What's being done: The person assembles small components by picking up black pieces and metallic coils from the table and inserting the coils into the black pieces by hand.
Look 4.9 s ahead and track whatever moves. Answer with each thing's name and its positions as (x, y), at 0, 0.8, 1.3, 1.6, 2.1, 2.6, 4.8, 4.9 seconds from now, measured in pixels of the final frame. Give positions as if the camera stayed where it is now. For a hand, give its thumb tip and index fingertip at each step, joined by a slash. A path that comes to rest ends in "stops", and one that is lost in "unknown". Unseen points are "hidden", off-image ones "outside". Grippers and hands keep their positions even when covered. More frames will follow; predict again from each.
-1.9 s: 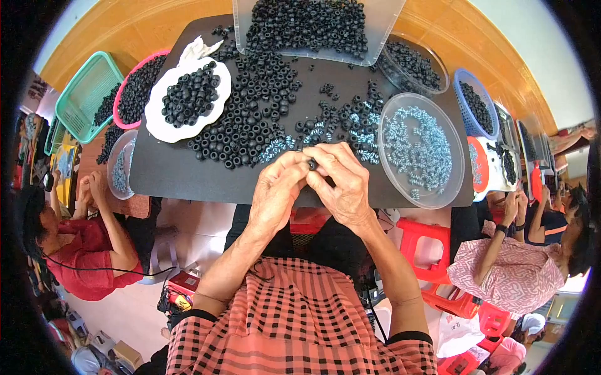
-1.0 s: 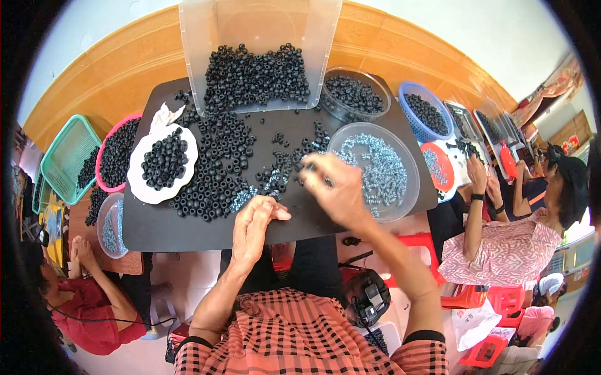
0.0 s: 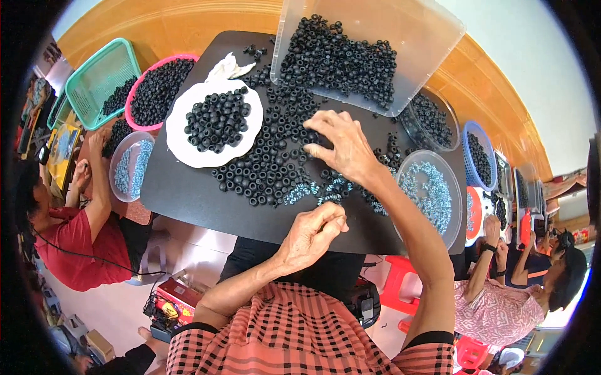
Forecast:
round black plastic cord stopper: hidden (319, 133) (322, 132) (331, 150) (335, 208) (330, 205) (324, 210) (324, 212)
left hand: (339, 220)/(341, 221) (339, 224)/(344, 221) (340, 222)/(345, 221) (338, 222)/(342, 221) (328, 214)/(329, 202) (322, 206)/(326, 199) (321, 214)/(325, 210) (322, 215)/(326, 211)
right hand: (311, 148)/(309, 125) (337, 144)/(333, 137) (324, 137)/(319, 126) (335, 159)/(335, 148) (335, 216)/(338, 203) (331, 211)/(333, 201) (422, 180)/(421, 175) (417, 180)/(416, 173)

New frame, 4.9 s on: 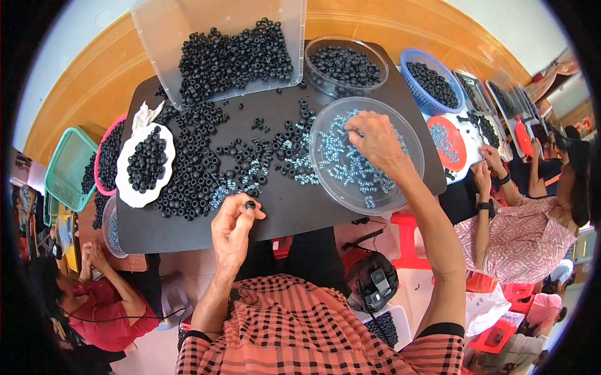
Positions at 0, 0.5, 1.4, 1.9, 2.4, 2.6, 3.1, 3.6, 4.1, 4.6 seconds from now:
round black plastic cord stopper: (250, 204) (253, 204) (256, 203) (257, 202) (258, 202) (262, 208) (265, 210) (251, 201) (258, 204) (257, 203)
small bluish metal coil: hidden (349, 130) (295, 172) (258, 202) hidden hidden hidden hidden hidden hidden
small black plastic plunger: hidden hidden hidden hidden hidden hidden hidden (260, 183) (262, 204) (261, 202)
left hand: (249, 209)/(253, 203) (253, 209)/(257, 205) (257, 208)/(259, 202) (257, 207)/(261, 200) (258, 208)/(263, 200) (260, 214)/(263, 206) (264, 217)/(266, 208) (250, 206)/(254, 198) (257, 210)/(261, 203) (257, 209)/(262, 202)
right hand: (354, 134)/(350, 127) (354, 133)/(351, 126) (261, 201)/(257, 198) (262, 200)/(257, 192) (265, 199)/(257, 192) (261, 184)/(251, 177) (249, 141)/(242, 134) (265, 185)/(257, 176) (268, 204)/(262, 198) (268, 203)/(264, 200)

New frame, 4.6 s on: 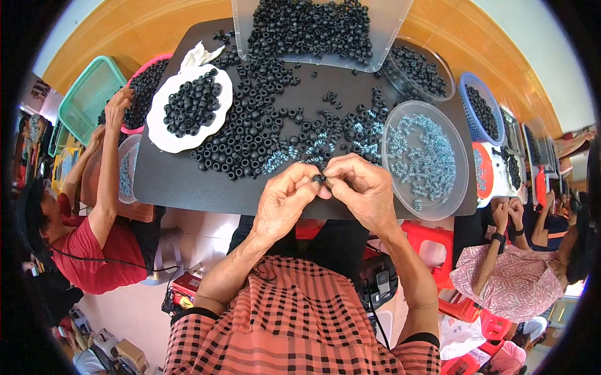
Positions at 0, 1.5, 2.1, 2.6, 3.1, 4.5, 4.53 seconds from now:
left hand: (315, 185)/(321, 178) (316, 181)/(325, 174) (312, 183)/(323, 176) (307, 176)/(319, 172) (301, 174)/(308, 166) (320, 186)/(326, 177) (321, 187)/(327, 177)
right hand: (330, 181)/(328, 177) (324, 187)/(320, 165) (321, 183)/(317, 166) (317, 181)/(319, 160) (318, 185)/(322, 173) (321, 104)/(320, 101) (317, 100)/(316, 95)

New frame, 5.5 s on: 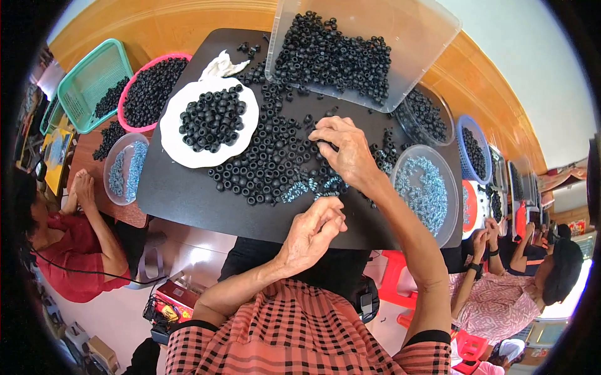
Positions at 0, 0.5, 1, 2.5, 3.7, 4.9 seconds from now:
round black plastic cord stopper: hidden hidden hidden (337, 208) (339, 221) (328, 215)
right hand: (323, 146)/(315, 136) (328, 172)/(322, 162) (348, 169)/(346, 162) (344, 217)/(342, 201) (339, 228)/(340, 212) (415, 174)/(414, 166)

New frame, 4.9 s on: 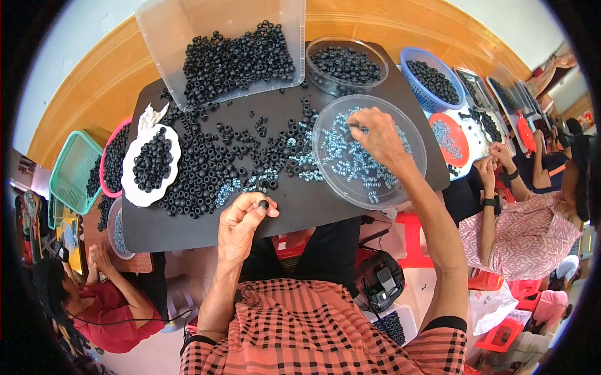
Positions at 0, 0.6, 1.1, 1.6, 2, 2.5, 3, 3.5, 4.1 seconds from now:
small bluish metal coil: hidden (344, 125) (310, 156) (271, 193) hidden hidden hidden hidden hidden
small black plastic plunger: hidden hidden hidden hidden hidden hidden (256, 137) (259, 195) (263, 199)
right hand: (358, 128)/(352, 121) (348, 132)/(344, 124) (274, 194)/(268, 192) (275, 198)/(271, 189) (270, 202)/(269, 192) (266, 156)/(262, 150) (263, 137)/(253, 130) (266, 195)/(257, 191) (271, 202)/(265, 196)

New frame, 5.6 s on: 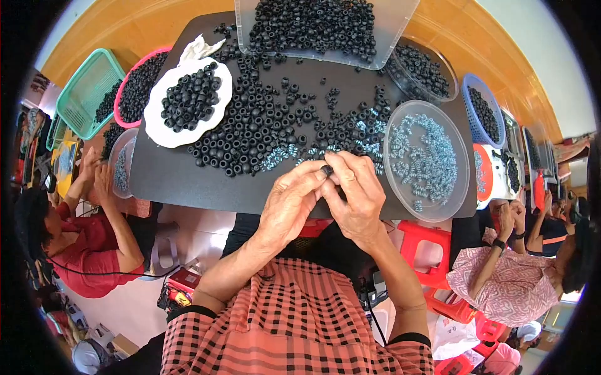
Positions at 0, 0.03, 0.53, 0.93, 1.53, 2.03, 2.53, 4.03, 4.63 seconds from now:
left hand: (315, 175)/(329, 166) (315, 175)/(329, 166) (314, 177)/(329, 169) (317, 178)/(329, 171) (324, 178)/(334, 176) (317, 174)/(328, 165) (313, 173)/(327, 164) (313, 179)/(318, 173) (317, 187)/(319, 180)
right hand: (329, 177)/(329, 154) (330, 176)/(330, 154) (326, 180)/(329, 155) (328, 181)/(327, 161) (334, 179)/(335, 170) (324, 183)/(325, 161) (320, 175)/(323, 158) (443, 69)/(449, 63) (332, 111)/(332, 107)

